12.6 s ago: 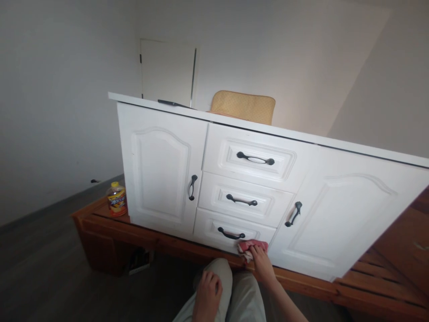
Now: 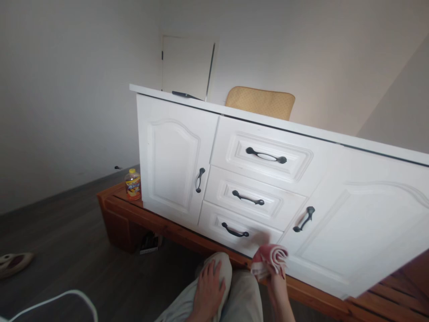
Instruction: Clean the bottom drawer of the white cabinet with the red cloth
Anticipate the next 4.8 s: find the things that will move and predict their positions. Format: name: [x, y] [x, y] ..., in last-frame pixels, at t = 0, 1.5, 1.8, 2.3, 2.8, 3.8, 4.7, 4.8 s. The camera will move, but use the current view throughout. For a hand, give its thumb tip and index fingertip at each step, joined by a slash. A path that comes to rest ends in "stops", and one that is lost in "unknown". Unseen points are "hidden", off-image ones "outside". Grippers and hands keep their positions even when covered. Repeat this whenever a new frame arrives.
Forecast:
red and white patterned cloth: [269, 259] [243, 287] stops
right hand: [265, 260]/[267, 254] [249, 301]/[251, 288] [254, 287]/[249, 280] [250, 302]/[252, 290] [249, 288]/[248, 280] [249, 292]/[249, 283] stops

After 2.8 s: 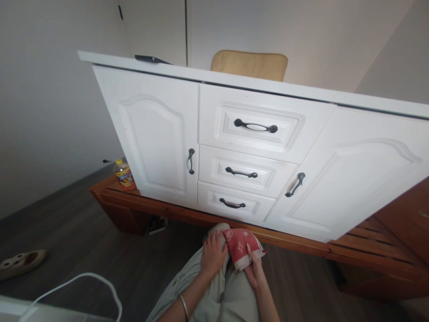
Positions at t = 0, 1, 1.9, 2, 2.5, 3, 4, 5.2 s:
red and white patterned cloth: [243, 247] [243, 247] [243, 249] [243, 249] [242, 249] [238, 249] [233, 246] [228, 241]
left hand: [223, 244]/[221, 232] [223, 245]/[221, 232] [222, 240]/[224, 235] [222, 240]/[224, 236] [220, 238]/[222, 235] [217, 237]/[222, 236] [214, 236]/[219, 230] [223, 236]/[225, 224]
right hand: [248, 247]/[247, 241] [248, 250]/[248, 243] [248, 251]/[247, 244] [248, 251]/[247, 244] [248, 253]/[247, 247] [245, 250]/[243, 244] [242, 251]/[242, 244] [229, 263]/[229, 250]

